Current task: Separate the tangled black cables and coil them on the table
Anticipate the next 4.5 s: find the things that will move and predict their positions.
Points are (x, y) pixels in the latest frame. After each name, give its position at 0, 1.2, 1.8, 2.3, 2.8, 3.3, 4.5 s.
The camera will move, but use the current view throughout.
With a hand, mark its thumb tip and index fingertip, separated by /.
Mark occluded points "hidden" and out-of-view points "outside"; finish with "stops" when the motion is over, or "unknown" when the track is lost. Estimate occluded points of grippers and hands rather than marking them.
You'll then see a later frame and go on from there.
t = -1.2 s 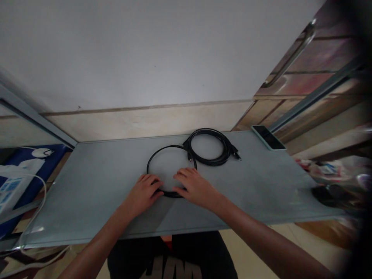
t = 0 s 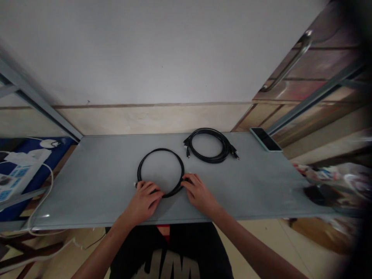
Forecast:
black cable: (161, 173) (161, 172) (159, 174) (160, 174) (156, 172) (156, 171) (155, 168)
left hand: (159, 196)/(165, 195) (150, 194)/(146, 190) (141, 187)/(140, 181) (145, 184)/(143, 180) (142, 183)/(141, 177) (136, 183)/(135, 174) (148, 181)/(138, 172)
right hand: (188, 186)/(179, 185) (171, 192)/(175, 181) (169, 183)/(179, 168) (180, 181)/(181, 164) (175, 179)/(174, 167) (179, 175)/(180, 162) (172, 179)/(175, 166)

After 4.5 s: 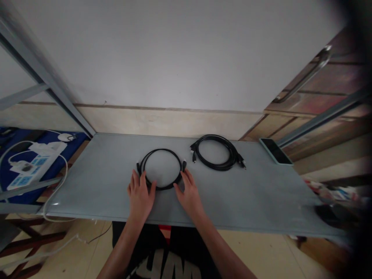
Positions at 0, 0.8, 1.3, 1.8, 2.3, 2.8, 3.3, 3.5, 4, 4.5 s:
black cable: (162, 169) (161, 164) (161, 164) (161, 166) (159, 164) (144, 152) (142, 148) stops
black cable: (216, 152) (216, 152) (216, 152) (216, 152) (216, 152) (216, 152) (216, 152) (216, 152) (216, 147) (218, 143)
left hand: (154, 182)/(144, 171) (147, 168)/(142, 162) (144, 165)/(143, 160) (144, 157)/(145, 155) (155, 180)/(145, 168) (145, 167)/(134, 156) (153, 164)/(148, 155) (176, 168)/(176, 169) (188, 159)/(187, 160) (182, 147)/(183, 145)
right hand: (176, 182)/(180, 169) (173, 179)/(171, 174) (174, 179)/(173, 170) (173, 178)/(173, 170) (171, 182)/(174, 170) (153, 169)/(155, 157) (196, 147)/(194, 143) (225, 140)/(227, 137) (231, 134)/(228, 133) (240, 125)/(238, 128)

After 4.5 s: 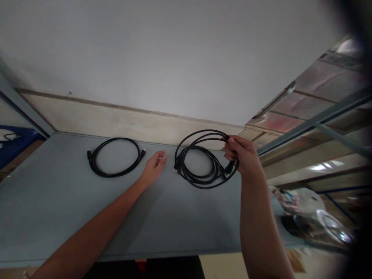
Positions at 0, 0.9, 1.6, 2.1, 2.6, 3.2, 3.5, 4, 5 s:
black cable: (206, 158) (172, 176) (172, 186) (169, 190) (186, 180) (185, 179) (176, 181) (161, 190) (166, 187)
left hand: (166, 157)/(167, 154) (159, 157)/(162, 155) (160, 158)/(164, 155) (153, 163)/(155, 160) (138, 169)/(141, 171) (146, 173)/(154, 170) (157, 158)/(160, 156) (163, 157)/(165, 160) (148, 150)/(154, 144)
right hand: (229, 139)/(225, 142) (187, 154)/(185, 156) (177, 160)/(173, 155) (181, 165)/(176, 161) (199, 157)/(197, 155) (200, 155)/(198, 153) (190, 158)/(187, 156) (174, 161)/(169, 158) (188, 156)/(184, 150)

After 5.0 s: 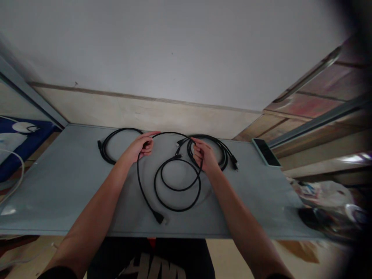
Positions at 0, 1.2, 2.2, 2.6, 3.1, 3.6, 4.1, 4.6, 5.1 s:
black cable: (173, 176) (168, 184) (179, 170) (173, 174) (173, 185) (168, 169) (164, 180) (167, 190) (165, 180)
left hand: (155, 140)/(161, 133) (160, 147)/(164, 144) (152, 139)/(156, 135) (159, 140)/(160, 133) (166, 146)/(171, 144) (138, 131)/(140, 130) (151, 140)/(154, 138) (165, 147)/(169, 145) unknown
right hand: (196, 145)/(192, 139) (181, 156)/(175, 151) (202, 141)/(200, 135) (187, 147)/(186, 138) (185, 148)/(180, 146) (205, 143)/(199, 139) (194, 146)/(190, 142) (184, 150)/(180, 146) (193, 150)/(187, 145)

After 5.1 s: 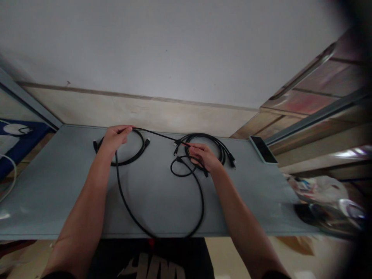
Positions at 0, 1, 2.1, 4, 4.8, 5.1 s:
black cable: (162, 180) (165, 189) (165, 197) (160, 175) (162, 179) (154, 177)
right hand: (190, 149)/(184, 144) (177, 150)/(176, 147) (180, 150)/(178, 144) (198, 148)/(196, 152) (181, 149)/(183, 152) (180, 134)/(184, 136)

